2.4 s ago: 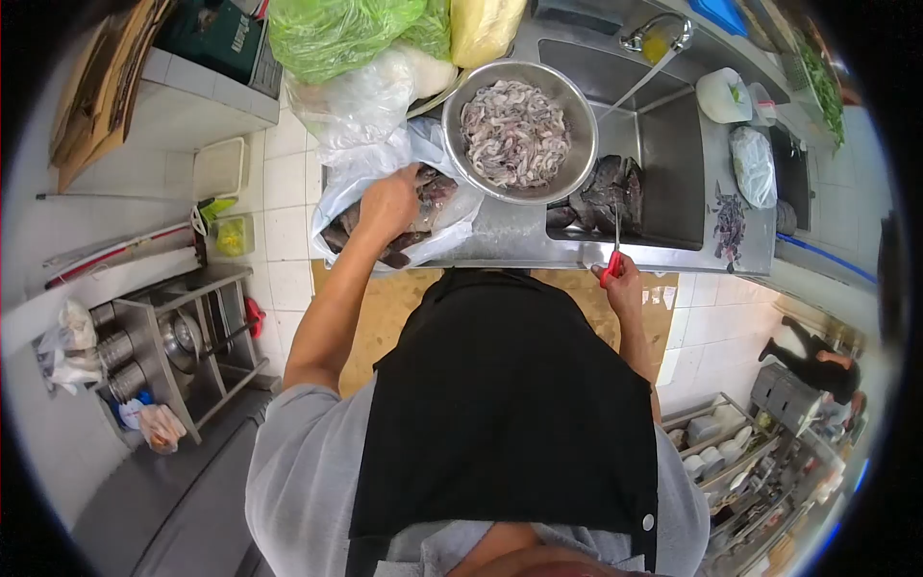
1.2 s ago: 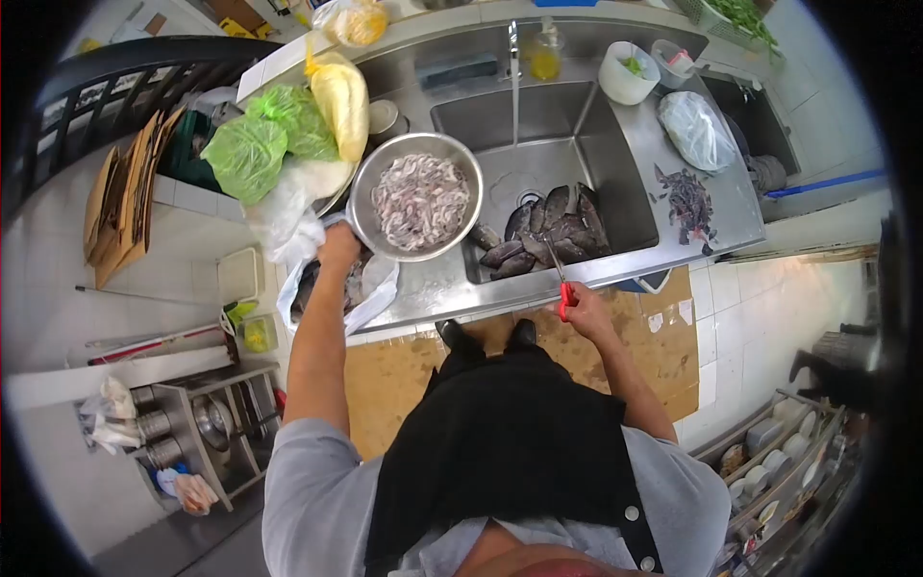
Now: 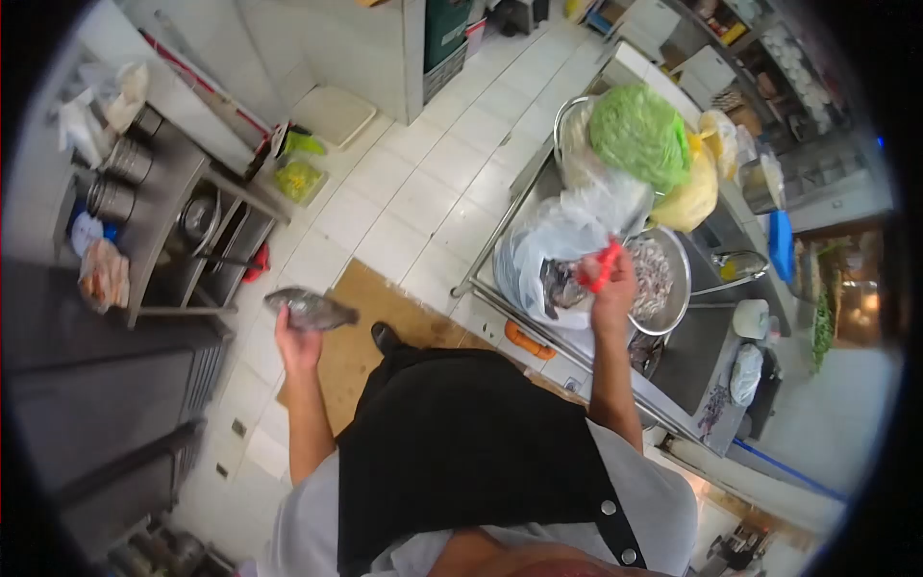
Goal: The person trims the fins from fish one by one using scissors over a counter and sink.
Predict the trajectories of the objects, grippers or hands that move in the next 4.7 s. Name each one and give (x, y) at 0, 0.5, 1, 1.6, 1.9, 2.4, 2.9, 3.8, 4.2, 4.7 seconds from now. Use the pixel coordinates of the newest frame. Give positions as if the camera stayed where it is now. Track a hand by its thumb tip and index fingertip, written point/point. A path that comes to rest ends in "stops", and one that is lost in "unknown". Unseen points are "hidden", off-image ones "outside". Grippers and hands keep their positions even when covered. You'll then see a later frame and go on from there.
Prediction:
red-handled scissors: (610, 255) (615, 155) (613, 82) (655, 57) (656, 53) (649, 45) (469, 147) (320, 432) (386, 541) (559, 526)
gray whole fish: (312, 309) (297, 222) (428, 78) (551, 57) (563, 58) (551, 79) (499, 148) (528, 398) (618, 422) (705, 324)
left hand: (285, 306)/(292, 294) (296, 215)/(295, 206) (427, 82)/(427, 76) (548, 58)/(548, 56) (560, 57)/(563, 57) (544, 74)/(552, 78) (491, 138)/(504, 152) (557, 384)/(553, 394) (638, 402)/(635, 406) (713, 310)/(713, 309)
right hand: (587, 259)/(607, 235) (607, 147)/(607, 147) (577, 63)/(601, 74) (631, 40)/(655, 66) (637, 43)/(662, 62) (629, 30)/(657, 58) (492, 113)/(489, 180) (337, 409)/(323, 429) (397, 525)/(389, 533) (552, 513)/(557, 522)

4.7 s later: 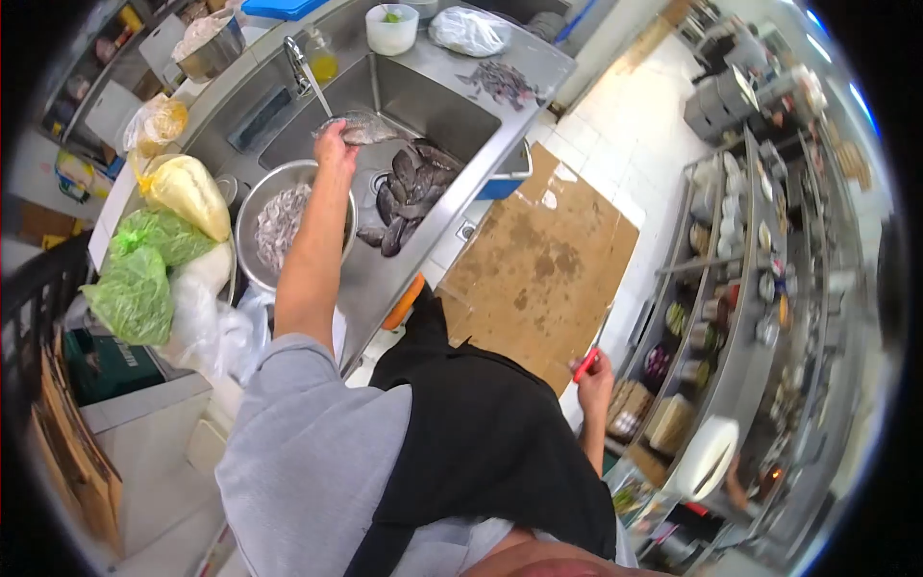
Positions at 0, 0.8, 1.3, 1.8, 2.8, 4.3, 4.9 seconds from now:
red-handled scissors: (594, 351) (411, 115) (439, 89) (465, 57) (523, 79) (535, 71) (533, 71)
gray whole fish: (361, 130) (360, 96) (391, 81) (441, 45) (507, 60) (490, 70) (493, 70)
left hand: (342, 121)/(342, 119) (327, 107)/(342, 99) (366, 94)/(377, 87) (413, 46)/(430, 44) (483, 55)/(492, 59) (485, 63)/(493, 66) (486, 65)/(494, 68)
right hand: (571, 362)/(589, 349) (425, 137)/(419, 110) (458, 102)/(446, 79) (473, 74)/(473, 48) (528, 94)/(534, 84) (543, 88)/(536, 67) (541, 87)/(535, 68)

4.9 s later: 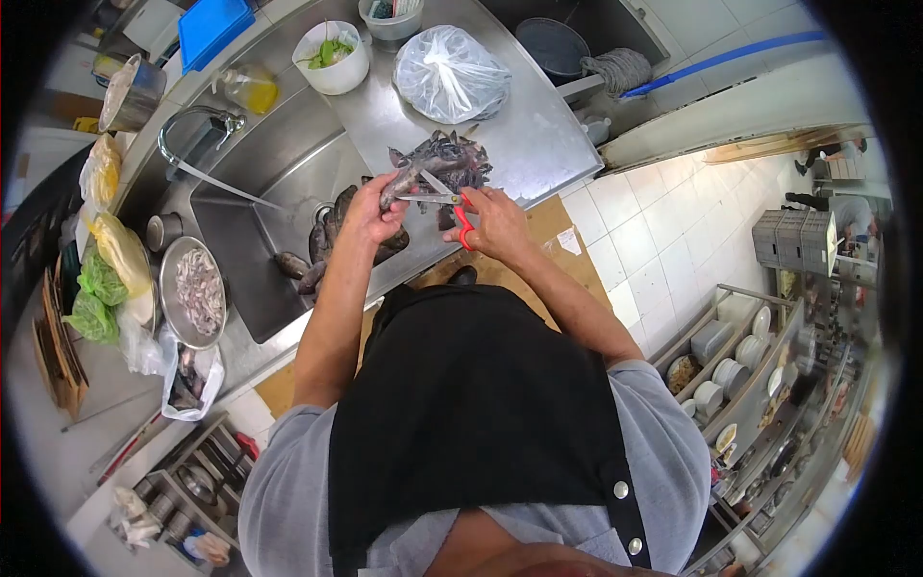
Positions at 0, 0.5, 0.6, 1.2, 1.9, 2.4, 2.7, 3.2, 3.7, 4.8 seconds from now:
red-handled scissors: (456, 202) (445, 203) (445, 206) (455, 207) (467, 210) (457, 210) (446, 211) (498, 229) (461, 234) (412, 200)
gray whole fish: (402, 182) (404, 205) (405, 206) (418, 201) (427, 158) (440, 170) (436, 180) (370, 179) (243, 149) (353, 196)
left hand: (393, 171)/(408, 176) (401, 186)/(413, 184) (401, 188)/(413, 189) (414, 190)/(419, 178) (407, 195)/(419, 172) (432, 227)/(427, 170) (428, 225)/(428, 182) (356, 207)/(357, 183) (236, 162)/(230, 146) (336, 219)/(341, 192)
right hand: (449, 238)/(467, 194) (435, 242)/(458, 212) (437, 245)/(462, 219) (444, 243)/(471, 222) (463, 246)/(479, 214) (453, 248)/(469, 209) (436, 250)/(458, 218) (483, 227)/(489, 227) (440, 240)/(451, 238) (395, 222)/(412, 216)

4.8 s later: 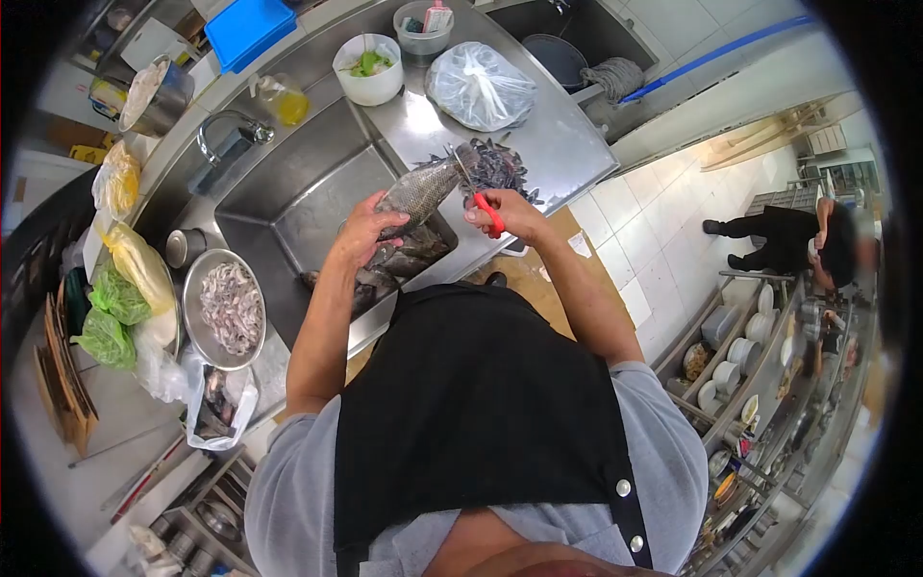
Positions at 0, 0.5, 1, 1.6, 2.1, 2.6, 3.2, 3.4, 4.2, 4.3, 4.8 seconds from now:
red-handled scissors: (476, 195) (524, 194) (508, 188) (498, 215) (495, 213) (490, 211) (483, 203) (483, 201) (484, 197) (485, 199) (484, 209)
gray whole fish: (418, 193) (463, 181) (445, 162) (448, 169) (431, 158) (439, 166) (437, 176) (438, 185) (441, 176) (442, 176) (448, 190)
left hand: (406, 214)/(402, 191) (450, 196)/(440, 179) (429, 152)/(417, 144) (442, 160)/(428, 148) (422, 163)/(409, 138) (435, 165)/(429, 144) (429, 173)/(430, 157) (432, 179)/(435, 162) (435, 174)/(434, 156) (435, 174)/(435, 156) (444, 184)/(442, 164)
right hand: (465, 215)/(472, 212) (521, 219)/(524, 213) (495, 205)/(497, 208) (483, 225)/(491, 239) (479, 243)/(505, 235) (475, 241)/(502, 234) (465, 232)/(488, 212) (465, 227)/(491, 214) (467, 224)/(494, 211) (466, 227)/(492, 213) (465, 229)/(495, 225)

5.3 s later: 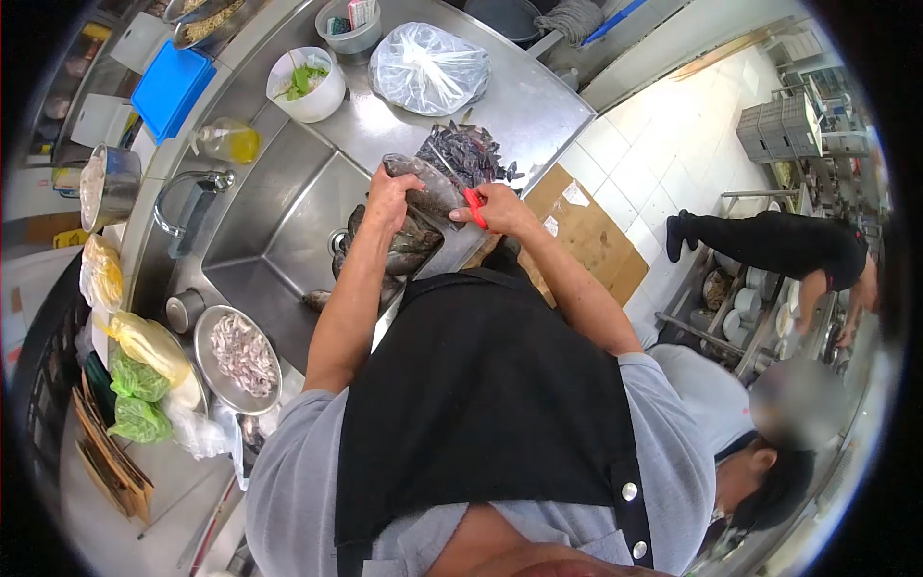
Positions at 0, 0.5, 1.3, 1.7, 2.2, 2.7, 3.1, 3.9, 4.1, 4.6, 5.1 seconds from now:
red-handled scissors: (469, 195) (455, 199) (460, 211) (450, 194) (458, 194) (456, 194) (457, 194) (474, 176) (477, 175) (501, 182) (481, 200)
gray whole fish: (427, 186) (405, 174) (387, 167) (400, 172) (407, 174) (414, 183) (421, 181) (443, 179) (446, 180) (345, 190) (345, 190)
left hand: (420, 180)/(415, 162) (374, 158)/(392, 148) (367, 153)/(364, 136) (378, 154)/(382, 150) (386, 160)/(390, 154) (405, 174)/(397, 156) (413, 174)/(407, 151) (442, 179)/(430, 153) (449, 179)/(435, 153) (347, 195)/(309, 200) (273, 388)/(275, 389)
right hand: (453, 217)/(482, 212) (444, 235)/(468, 211) (451, 248)/(479, 228) (433, 234)/(463, 211) (445, 231)/(475, 210) (447, 232)/(473, 209) (444, 230)/(469, 202) (468, 211)/(489, 187) (475, 214)/(494, 189) (488, 207)/(499, 197) (470, 213)/(474, 205)

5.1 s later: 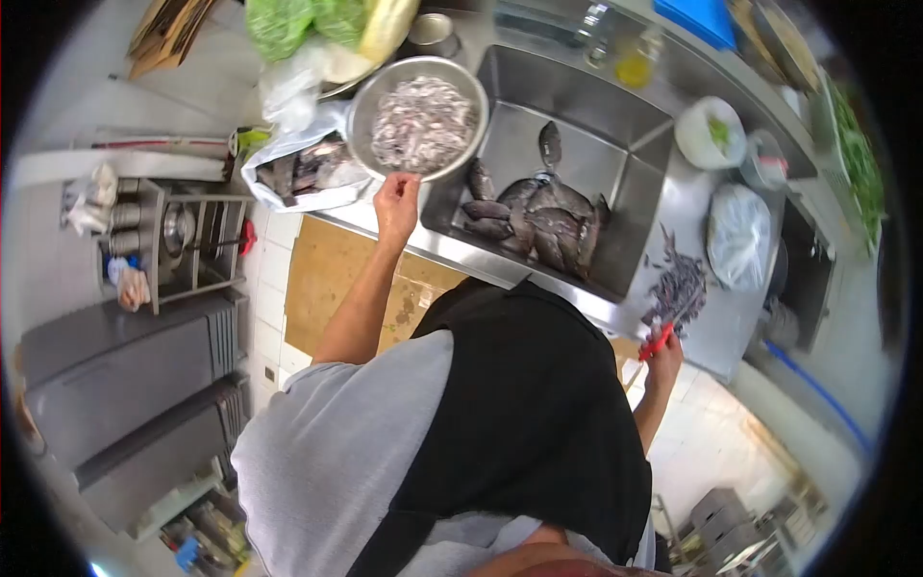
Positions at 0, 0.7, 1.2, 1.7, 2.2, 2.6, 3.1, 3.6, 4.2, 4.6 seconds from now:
red-handled scissors: (668, 330) (666, 276) (661, 268) (651, 279) (648, 285) (644, 280) (661, 330) (688, 367) (694, 366) (694, 348)
olive-gray whole fish: hidden hidden hidden hidden (321, 161) (293, 154) (635, 230) (695, 294) stops
left hand: (415, 176)/(411, 178) (291, 144)/(281, 149) (333, 137)/(328, 136) (336, 143)/(339, 132) (332, 129)/(333, 120) (272, 155)/(252, 148) (593, 240)/(597, 204) (663, 293)/(679, 264) (666, 288)/(683, 263) (670, 289)/(688, 265)
right hand: (657, 326)/(659, 324) (650, 275)/(656, 276) (644, 267)/(652, 267) (633, 280)/(642, 277) (628, 287)/(639, 284) (623, 286)/(635, 283) (636, 365)/(667, 337) (666, 395)/(691, 377) (673, 387)/(704, 364) (674, 372)/(703, 352)

